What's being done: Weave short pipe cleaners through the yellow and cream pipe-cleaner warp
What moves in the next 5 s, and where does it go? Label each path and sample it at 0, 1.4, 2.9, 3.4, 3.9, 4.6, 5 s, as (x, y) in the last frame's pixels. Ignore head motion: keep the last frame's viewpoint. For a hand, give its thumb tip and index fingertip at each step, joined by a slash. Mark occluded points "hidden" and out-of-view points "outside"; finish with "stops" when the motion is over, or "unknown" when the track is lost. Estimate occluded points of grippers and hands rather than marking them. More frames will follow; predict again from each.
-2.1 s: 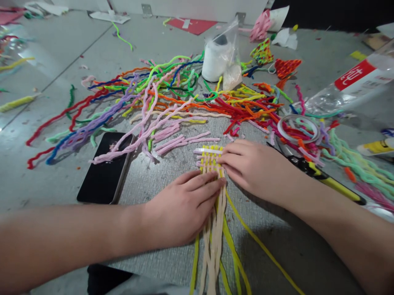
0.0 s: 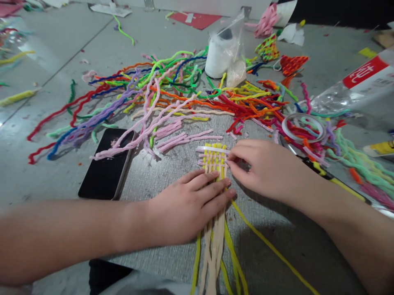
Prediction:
yellow and cream pipe-cleaner weaving: (217, 184) (217, 186) (217, 187) (217, 187) (217, 186) (217, 189) (216, 194)
left hand: (214, 214)/(234, 194) (214, 214)/(231, 194) (214, 213)/(227, 194) (214, 213)/(228, 195) (213, 213)/(227, 195) (202, 198)/(209, 187) (189, 195)/(198, 188)
right hand: (232, 159)/(234, 167) (228, 160)/(227, 165) (226, 157)/(223, 160) (228, 157)/(226, 160) (226, 159)/(225, 161) (226, 160)/(223, 162) (233, 177)/(239, 179)

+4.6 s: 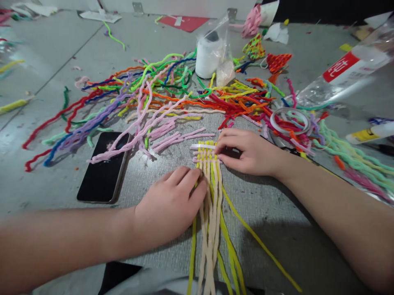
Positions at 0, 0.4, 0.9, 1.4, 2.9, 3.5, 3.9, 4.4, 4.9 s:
yellow and cream pipe-cleaner weaving: (211, 184) (211, 189) (202, 191) (203, 188) (207, 188) (209, 192) (210, 191) (207, 190) (206, 187)
left hand: (198, 193)/(204, 183) (185, 192)/(194, 185) (188, 207)/(191, 203) (192, 214)/(180, 214) (197, 221)/(195, 226) (188, 201)/(201, 210) (193, 209)/(201, 211) (190, 209)/(193, 209) (187, 202)/(184, 209)
right hand: (219, 156)/(216, 158) (226, 171)/(232, 173) (204, 198)/(206, 194) (202, 212)/(206, 205) (210, 218)/(206, 218) (207, 231)/(209, 230) (215, 221)/(220, 232) (206, 219)/(208, 220) (203, 217)/(202, 216)

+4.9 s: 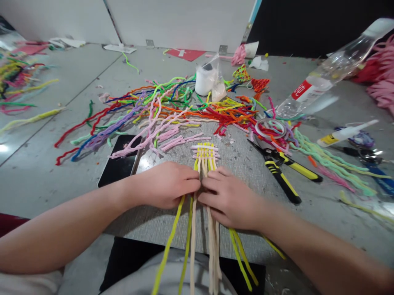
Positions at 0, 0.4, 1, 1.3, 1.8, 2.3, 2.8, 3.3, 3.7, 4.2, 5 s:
left hand: (188, 189)/(186, 195) (192, 188)/(190, 191) (187, 185)/(192, 185) (191, 188)/(190, 190) (195, 190)/(194, 189) (195, 186)/(193, 186) (193, 187)/(200, 185) (202, 185)/(195, 185) (196, 184)/(197, 183) (191, 181)/(198, 184) (192, 183)/(199, 185)
right hand: (202, 202)/(201, 202) (200, 207)/(198, 208) (198, 203)/(200, 207) (201, 199)/(200, 203) (204, 196)/(200, 199) (211, 185)/(206, 185) (215, 175)/(212, 179) (219, 177)/(215, 178) (220, 174)/(216, 175) (208, 184)/(211, 177) (213, 177)/(215, 179)

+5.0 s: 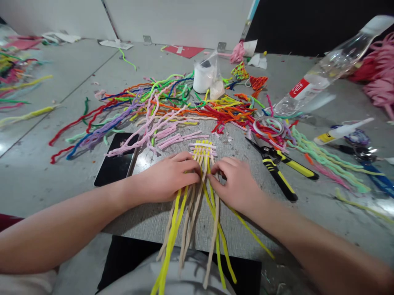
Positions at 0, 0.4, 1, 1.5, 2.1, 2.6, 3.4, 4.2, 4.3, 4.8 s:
right hand: (211, 175)/(213, 177) (222, 185)/(223, 192) (210, 184)/(209, 183) (209, 177)/(198, 172) (206, 182)/(200, 185) (204, 182)/(205, 185) (210, 182)/(212, 187) (208, 182)/(206, 183) (208, 181)/(205, 183) (207, 176)/(202, 176)

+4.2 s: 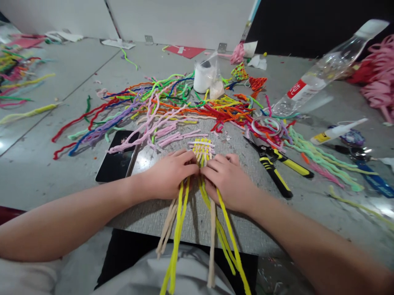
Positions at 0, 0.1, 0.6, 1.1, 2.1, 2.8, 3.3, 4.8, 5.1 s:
left hand: (190, 180)/(193, 178) (190, 179)/(192, 178) (186, 175)/(192, 174) (186, 174)/(193, 172) (187, 170)/(194, 165) (195, 172)/(195, 171) (196, 172)/(199, 167) (197, 186)/(203, 182) (197, 184)/(202, 172)
right hand: (206, 179)/(205, 180) (206, 178)/(204, 180) (206, 173)/(200, 173) (198, 172)/(197, 174) (209, 169)/(206, 172) (205, 168)/(203, 170) (206, 168)/(204, 168) (205, 169)/(209, 172) (205, 168)/(209, 172)

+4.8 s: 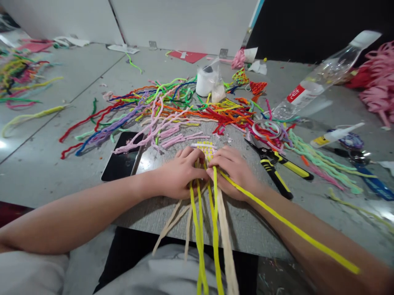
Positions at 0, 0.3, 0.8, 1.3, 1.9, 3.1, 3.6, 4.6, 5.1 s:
yellow and cream pipe-cleaner weaving: (206, 174) (207, 174) (207, 174) (206, 178) (205, 180) (201, 182) (200, 177) stops
left hand: (199, 187)/(205, 183) (199, 185)/(204, 173) (196, 182)/(202, 177) (203, 199)/(198, 196) (197, 221)/(204, 226) (211, 194)/(216, 189) (213, 210)/(218, 202) (200, 180)/(189, 162) (191, 178)/(189, 170)
right hand: (208, 170)/(211, 173) (208, 169)/(211, 173) (208, 170)/(211, 173) (203, 203)/(207, 190) (209, 228)/(212, 210) (185, 205)/(186, 184) (201, 182)/(199, 151) (197, 171)/(194, 154) (194, 173)/(193, 157)

